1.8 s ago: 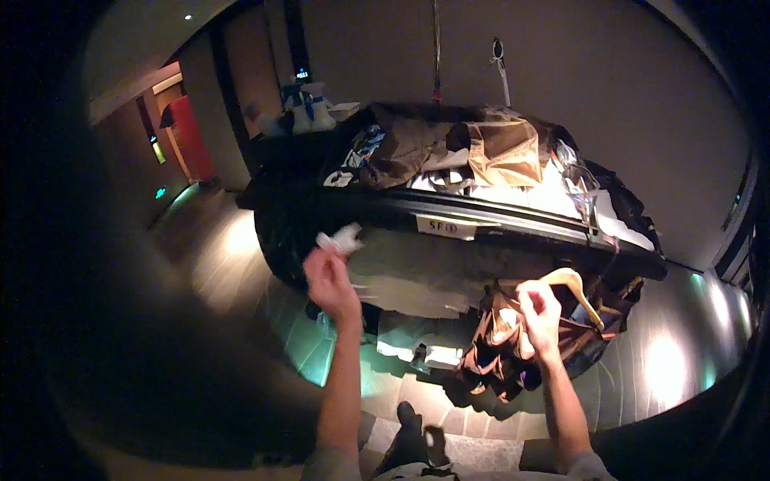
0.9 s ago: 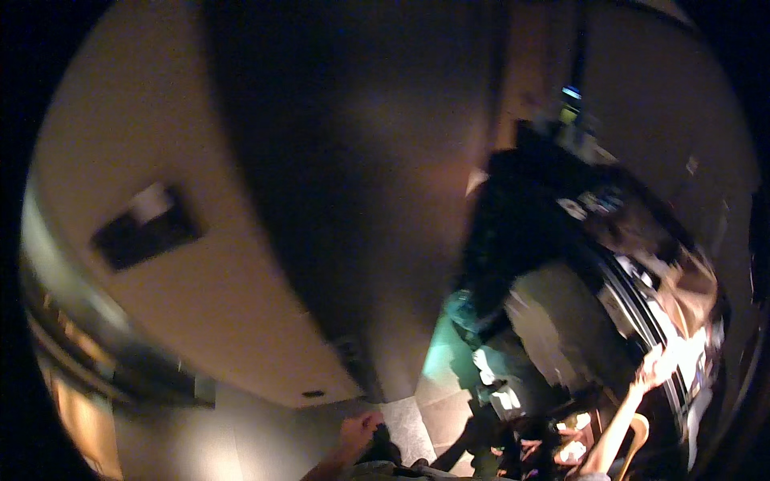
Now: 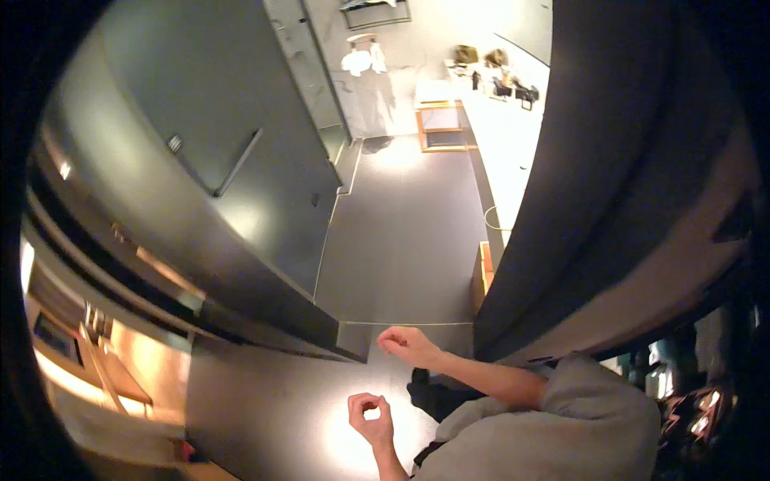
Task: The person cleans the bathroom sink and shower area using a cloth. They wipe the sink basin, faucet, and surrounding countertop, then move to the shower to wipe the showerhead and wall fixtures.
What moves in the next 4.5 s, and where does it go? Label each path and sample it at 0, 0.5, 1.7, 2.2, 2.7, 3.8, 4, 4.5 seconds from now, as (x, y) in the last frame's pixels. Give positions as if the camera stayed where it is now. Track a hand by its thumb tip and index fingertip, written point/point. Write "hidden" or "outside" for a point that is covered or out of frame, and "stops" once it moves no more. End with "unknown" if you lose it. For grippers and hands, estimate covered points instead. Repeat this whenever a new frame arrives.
purple hair straightener: hidden (564, 217) (591, 219) (581, 247) (594, 240) (565, 181) (553, 189) (558, 187)
left hand: (382, 398)/(377, 401) (317, 246)/(318, 243) (541, 165)/(543, 164) (555, 227)/(560, 230) (579, 223)/(582, 229) (554, 180)/(540, 182) (563, 176)/(552, 184) (527, 185)/(523, 187)
right hand: (385, 343)/(380, 342) (425, 206)/(427, 200) (587, 223)/(600, 230) (546, 255)/(555, 262) (553, 244)/(552, 248) (539, 175)/(543, 180) (507, 190)/(505, 194) (548, 184)/(545, 185)

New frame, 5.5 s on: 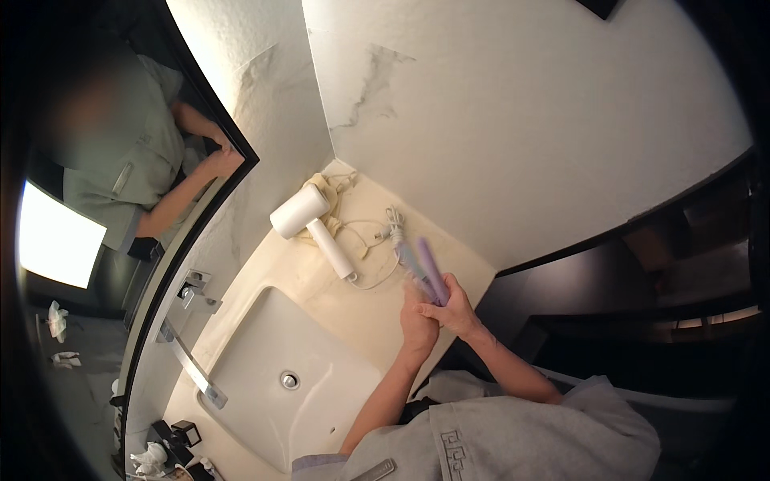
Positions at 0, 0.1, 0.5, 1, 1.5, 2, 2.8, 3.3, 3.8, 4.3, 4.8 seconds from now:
purple hair straightener: (428, 273) (446, 259) (473, 226) (346, 178) stops
pale yellow cloth pouch: (325, 207) (325, 207) (325, 207) (325, 215) (323, 233) (313, 237) stops
left hand: (432, 295)/(423, 282) (453, 298)/(441, 278) (405, 241)/(380, 218) (349, 244)/(312, 236) (356, 258)/(331, 239) (366, 306)/(342, 293) (442, 264)/(432, 265) (481, 194)/(474, 200) (468, 180)/(468, 187) (429, 124)/(426, 131) (489, 111)/(483, 119)
right hand: (422, 299)/(430, 285) (433, 283)/(439, 273) (456, 247)/(459, 236) (351, 191)/(359, 169) (375, 278)/(360, 261) (399, 327)/(384, 305) (563, 211)/(560, 220) (539, 157)/(540, 159) (455, 68)/(455, 71) (389, 65)/(382, 62) (404, 50)/(403, 50)

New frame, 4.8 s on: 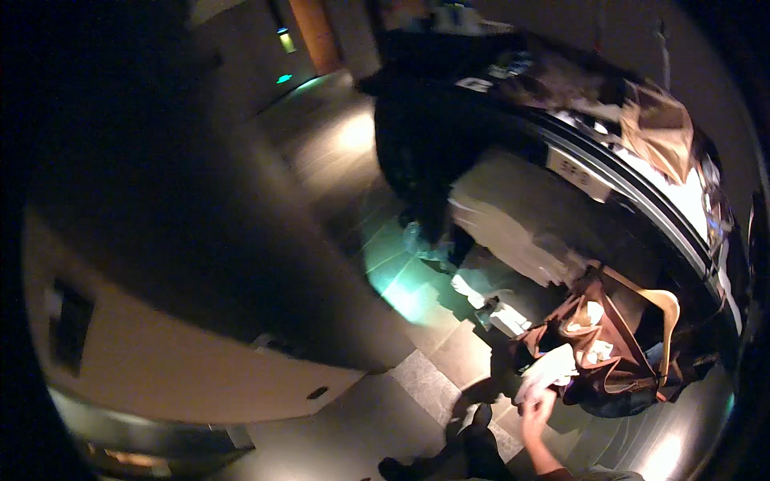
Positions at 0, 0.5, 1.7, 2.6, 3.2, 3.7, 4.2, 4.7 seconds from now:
gray-brown cleaning cloth: (547, 373) outside (134, 303) (180, 211) stops
left hand: outside/(367, 477) outside (126, 300)/(136, 297) (177, 210)/(178, 207) (182, 209)/(182, 203) stops
right hand: (529, 400)/(531, 397) outside (170, 242)/(173, 239) (213, 211)/(214, 217) (205, 249)/(212, 240) (219, 260)/(226, 250) (236, 243)/(242, 231) (224, 232)/(228, 220)

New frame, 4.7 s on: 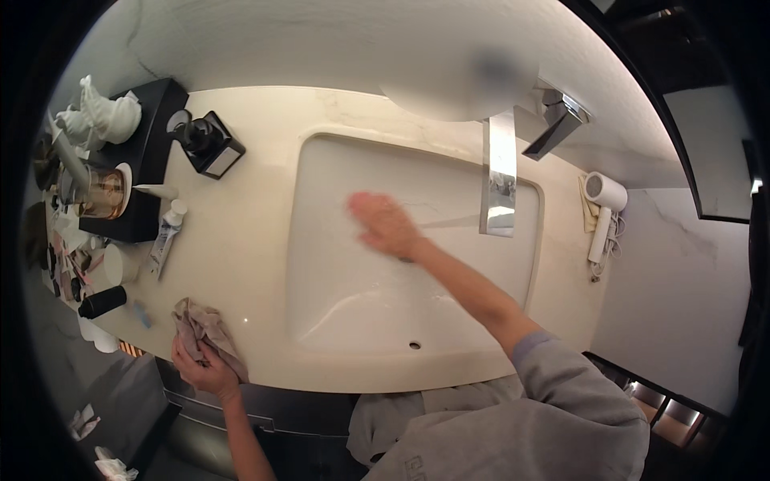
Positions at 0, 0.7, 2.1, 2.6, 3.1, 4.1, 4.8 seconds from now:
gray-brown cleaning cloth: (209, 337) (211, 338) (325, 303) (257, 301) (301, 264) (242, 124) (249, 217)
black soap dispenser: (208, 143) (208, 143) (208, 143) (216, 152) (239, 321) (203, 352) (222, 400)
left hand: (197, 343)/(178, 336) (201, 345)/(183, 338) (298, 312)/(267, 279) (221, 134)/(214, 131) (243, 296)/(240, 303) (215, 349)/(214, 355) (236, 400)/(227, 398)
right hand: (364, 245)/(350, 217) (315, 249)/(325, 213) (360, 288)/(365, 250) (263, 326)/(255, 292) (338, 252)/(303, 240) (222, 137)/(223, 116) (228, 240)/(232, 207)

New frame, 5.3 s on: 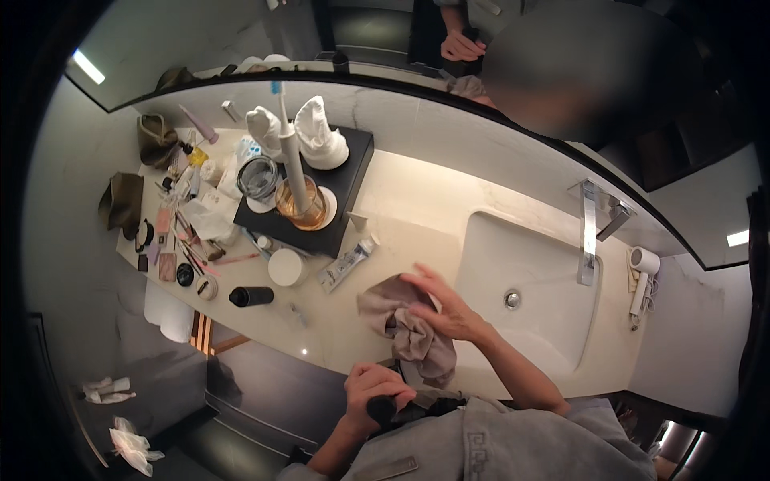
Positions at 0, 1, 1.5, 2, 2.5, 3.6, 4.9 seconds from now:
gray-brown cleaning cloth: (407, 322) (458, 199) (437, 368) (576, 366) (569, 249) (479, 298) (474, 309)
black soap dispenser: (384, 398) (409, 158) (409, 172) stops
left hand: (415, 394)/(409, 393) (424, 148)/(401, 134) (497, 253)/(469, 216) (539, 359)/(547, 329) (518, 341)/(514, 317) (367, 326)/(338, 317) (363, 323)/(337, 314)
right hand: (405, 325)/(395, 296) (450, 213)/(458, 188) (434, 381)/(427, 359) (568, 370)/(583, 358) (546, 240)/(550, 227) (470, 326)/(463, 304) (477, 339)/(465, 320)

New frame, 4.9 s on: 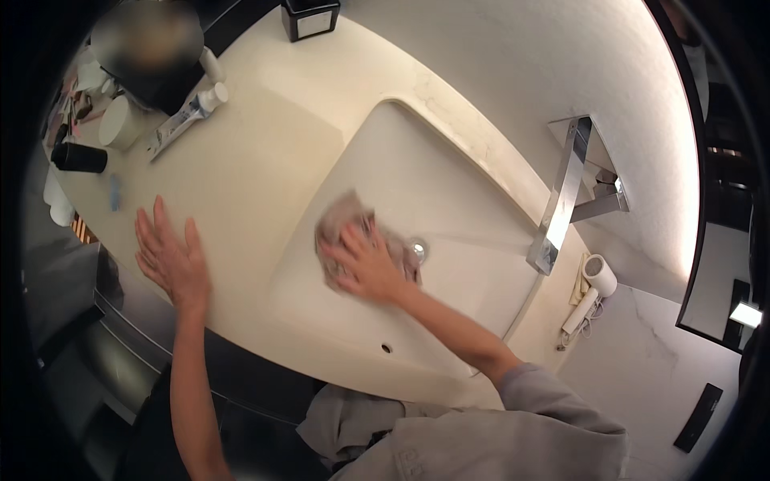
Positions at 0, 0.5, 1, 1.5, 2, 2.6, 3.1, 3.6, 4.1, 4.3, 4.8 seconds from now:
gray-brown cleaning cloth: (356, 245) (511, 247) (384, 313) (464, 234) (328, 236) (383, 293) (453, 279) (395, 259) (399, 160) (465, 191) (361, 244)
right hand: (350, 288)/(338, 256) (480, 264)/(488, 239) (372, 333)/(358, 308) (445, 250)/(449, 224) (314, 207)/(330, 192) (372, 321)/(359, 284) (427, 288)/(429, 263) (395, 284)/(399, 262) (370, 190)/(374, 174) (445, 219)/(447, 203) (337, 275)/(352, 267)

